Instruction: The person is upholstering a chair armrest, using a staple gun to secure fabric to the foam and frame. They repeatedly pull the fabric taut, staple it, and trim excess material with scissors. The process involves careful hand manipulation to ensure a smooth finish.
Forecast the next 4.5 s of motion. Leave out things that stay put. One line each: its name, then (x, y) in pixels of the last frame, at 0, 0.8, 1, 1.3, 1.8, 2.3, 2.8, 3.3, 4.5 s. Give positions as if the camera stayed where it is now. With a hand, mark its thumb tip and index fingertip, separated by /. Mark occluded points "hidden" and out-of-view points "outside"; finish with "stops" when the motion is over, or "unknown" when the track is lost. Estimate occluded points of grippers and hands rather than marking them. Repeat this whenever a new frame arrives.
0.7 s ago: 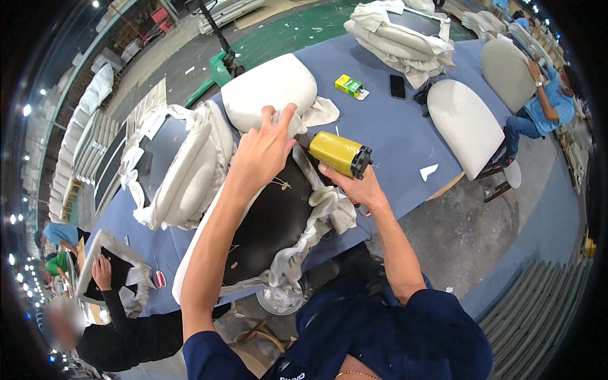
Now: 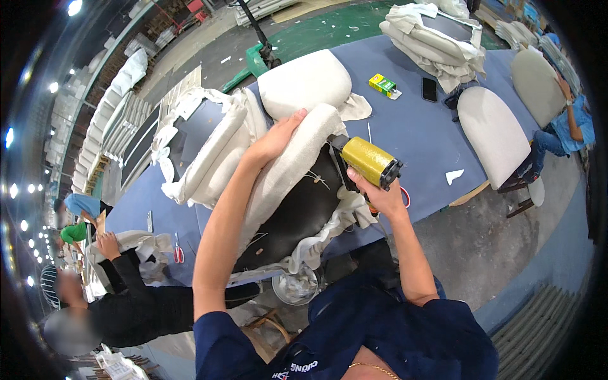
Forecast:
yellow pneumatic staple gun: (368, 162) (350, 164) (349, 175) (361, 170) (353, 170) (346, 179) (348, 202) (319, 190) (366, 228)
cream fabric chair cushion with black backing: (288, 198) (288, 206) (290, 206) (284, 207) (280, 223) (276, 222) (272, 218) (253, 227) (293, 226)
left hand: (305, 110)/(308, 111) (302, 153)/(316, 109) (301, 162)/(315, 109) (296, 127)/(296, 113) (303, 150)/(291, 124) (291, 170)/(299, 124) (263, 148)/(276, 146) (262, 186)/(245, 159) (280, 174)/(300, 160)
right hand: (350, 173)/(354, 160) (333, 179)/(338, 163) (329, 191)/(334, 174) (340, 186)/(344, 174) (332, 184)/(336, 175) (328, 197)/(333, 185) (328, 216)/(331, 204) (299, 207)/(302, 194) (341, 240)/(346, 230)

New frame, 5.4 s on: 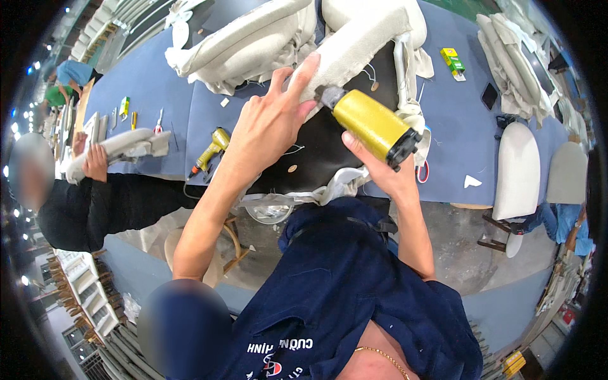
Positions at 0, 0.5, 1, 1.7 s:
yellow pneumatic staple gun: (371, 126) (366, 147) (372, 149) (344, 150)
cream fabric chair cushion with black backing: (321, 116) (315, 132) (316, 147) (310, 121)
left hand: (307, 104)/(311, 58) (301, 121)/(316, 63) (265, 93)/(276, 103) (280, 127)/(282, 79)
right hand: (343, 146)/(352, 133) (338, 163)/(349, 145) (352, 179)/(368, 142) (328, 172)/(333, 147)

